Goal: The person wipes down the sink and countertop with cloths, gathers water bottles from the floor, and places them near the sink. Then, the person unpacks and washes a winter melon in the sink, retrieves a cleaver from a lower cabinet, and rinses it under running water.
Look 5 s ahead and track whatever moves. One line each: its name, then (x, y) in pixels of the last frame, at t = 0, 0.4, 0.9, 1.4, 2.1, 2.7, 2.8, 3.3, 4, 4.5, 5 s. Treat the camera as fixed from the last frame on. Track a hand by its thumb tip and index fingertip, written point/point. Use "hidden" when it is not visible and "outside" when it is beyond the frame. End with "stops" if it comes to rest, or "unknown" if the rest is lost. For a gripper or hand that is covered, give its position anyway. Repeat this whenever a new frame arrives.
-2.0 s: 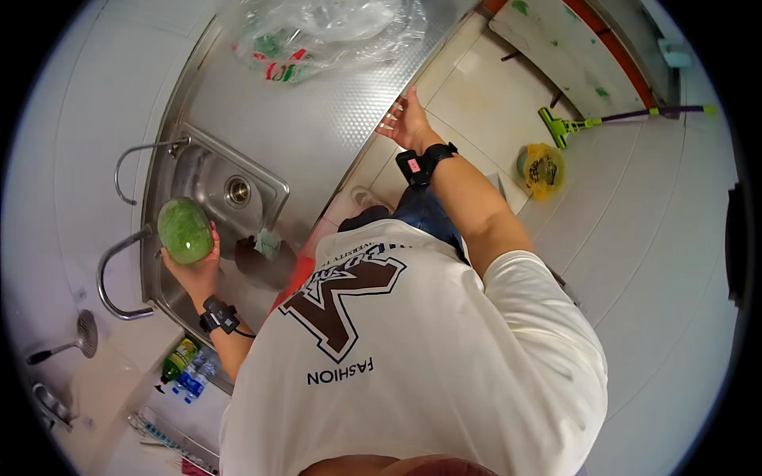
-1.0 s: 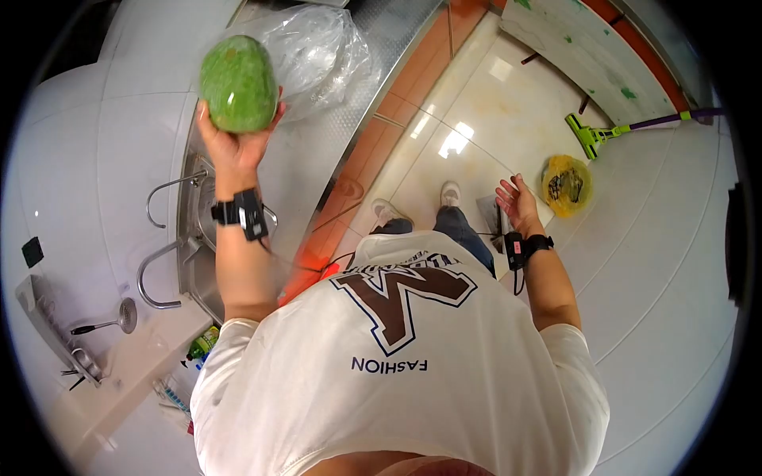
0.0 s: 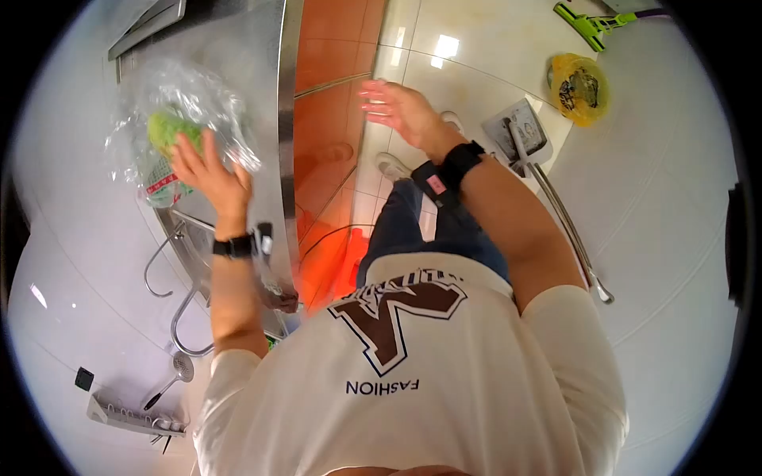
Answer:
green winter melon: (174, 133) (187, 145) stops
orange cabinet door with metal frame: (341, 36) (341, 36) (341, 36) (341, 36) (341, 36) (345, 15) (345, 11) outside (424, 52) (419, 62) (418, 87)
left hand: (238, 150)/(204, 128) (263, 168)/(231, 149) (264, 168)/(242, 147) (264, 170)/(244, 144) (260, 171)/(241, 147) (261, 167)/(238, 147) (261, 166)/(239, 148) (261, 164)/(240, 146) (264, 170)/(239, 148) (259, 170)/(241, 150) (251, 182)/(255, 169)
right hand: (382, 78)/(365, 85) (294, 100)/(291, 91) (301, 81)/(294, 87) (290, 76)/(289, 72) (302, 99)/(302, 92) outside outside outside (423, 49)/(421, 53) (419, 46)/(419, 53) (424, 74)/(424, 69)

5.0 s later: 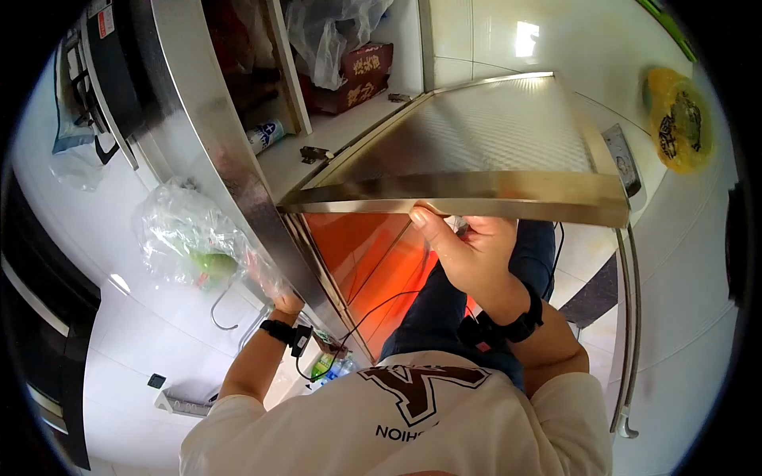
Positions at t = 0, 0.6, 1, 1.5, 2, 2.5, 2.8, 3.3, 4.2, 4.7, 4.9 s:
orange cabinet door with metal frame: (464, 149) (465, 196) stops
cleaver with reddish-brown handle: hidden hidden hidden hidden hidden (270, 80) (265, 81) (375, 92) (209, 287) (277, 349) (281, 351)
left hand: (281, 274)/(287, 253) (287, 277)/(297, 265) (293, 279)/(301, 265) (290, 277)/(292, 259) (294, 278)/(294, 260) (293, 277)/(290, 257) (292, 275)/(288, 254) (277, 272)/(258, 252) (272, 279)/(249, 261) (286, 335)/(275, 329) (300, 363)/(303, 353)
right hand: (417, 216)/(417, 205) (557, 248)/(549, 240) (571, 246)/(566, 230) (416, 55)/(389, 42) (271, 73)/(274, 66) (294, 88)/(300, 82) (294, 98)/(297, 91) (441, 170)/(433, 127) (298, 385)/(257, 348) (318, 401)/(304, 378) (304, 377)/(298, 364)

